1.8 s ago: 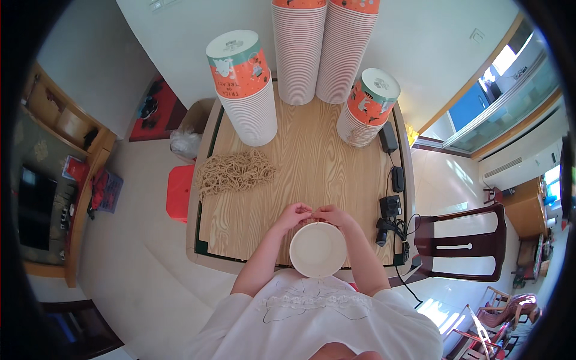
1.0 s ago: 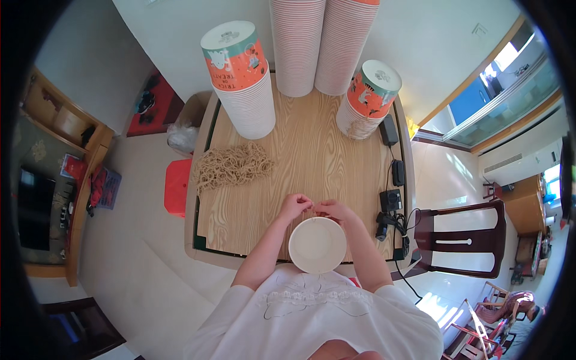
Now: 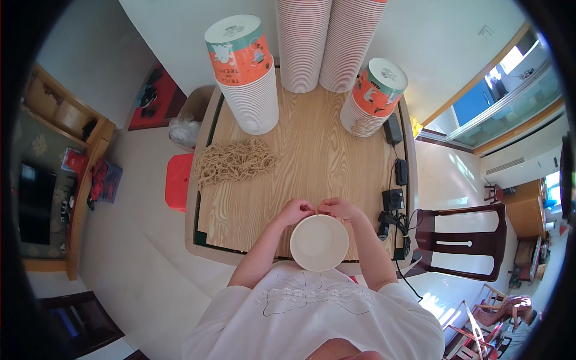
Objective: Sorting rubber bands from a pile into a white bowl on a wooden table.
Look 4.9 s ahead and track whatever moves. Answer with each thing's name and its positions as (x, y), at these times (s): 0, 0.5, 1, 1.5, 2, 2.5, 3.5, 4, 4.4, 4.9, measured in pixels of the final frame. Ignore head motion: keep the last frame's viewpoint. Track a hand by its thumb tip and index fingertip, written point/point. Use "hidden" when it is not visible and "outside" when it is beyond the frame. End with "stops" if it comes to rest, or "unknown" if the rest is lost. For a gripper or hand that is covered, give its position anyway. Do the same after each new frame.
white paper bucket: (320, 243) (319, 243) (320, 244) (320, 237) (300, 234) (312, 226) (315, 233) stops
piece of twine: (316, 211) (315, 211) (315, 211) (311, 208) (283, 217) (284, 216) (309, 225) (318, 223) (326, 216) (324, 212)
left hand: (313, 212)/(313, 212) (315, 212)/(312, 211) (313, 212)/(311, 211) (289, 204)/(292, 203) (274, 208)/(284, 195) (275, 208)/(276, 206) (286, 235)/(283, 235) (332, 231)/(330, 212) (324, 212)/(324, 217) (318, 204)/(325, 221)
right hand: (319, 207)/(319, 213) (316, 206)/(319, 212) (318, 213)/(320, 217) (332, 215)/(335, 209) (329, 196)/(330, 193) (334, 219)/(336, 210) (332, 219)/(331, 219) (325, 224)/(325, 221) (335, 216)/(334, 212) (328, 212)/(328, 207)

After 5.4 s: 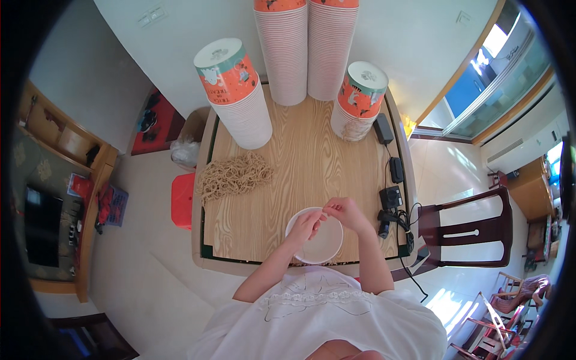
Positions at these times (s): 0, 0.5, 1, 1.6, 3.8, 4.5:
white paper bucket: (314, 236) (314, 236) (314, 236) (314, 236) (323, 245) (324, 243)
piece of twine: (322, 214) (321, 213) (332, 217) (331, 218) (315, 235) (313, 234)
left hand: (316, 208)/(324, 223) (317, 211)/(321, 218) (328, 221)/(327, 223) (328, 219)/(328, 221) (317, 222)/(316, 219) (311, 216)/(311, 216)
right hand: (327, 212)/(327, 210) (326, 211)/(325, 212) (341, 202)/(341, 206) (337, 212)/(335, 213) (321, 209)/(326, 211) (320, 211)/(320, 209)

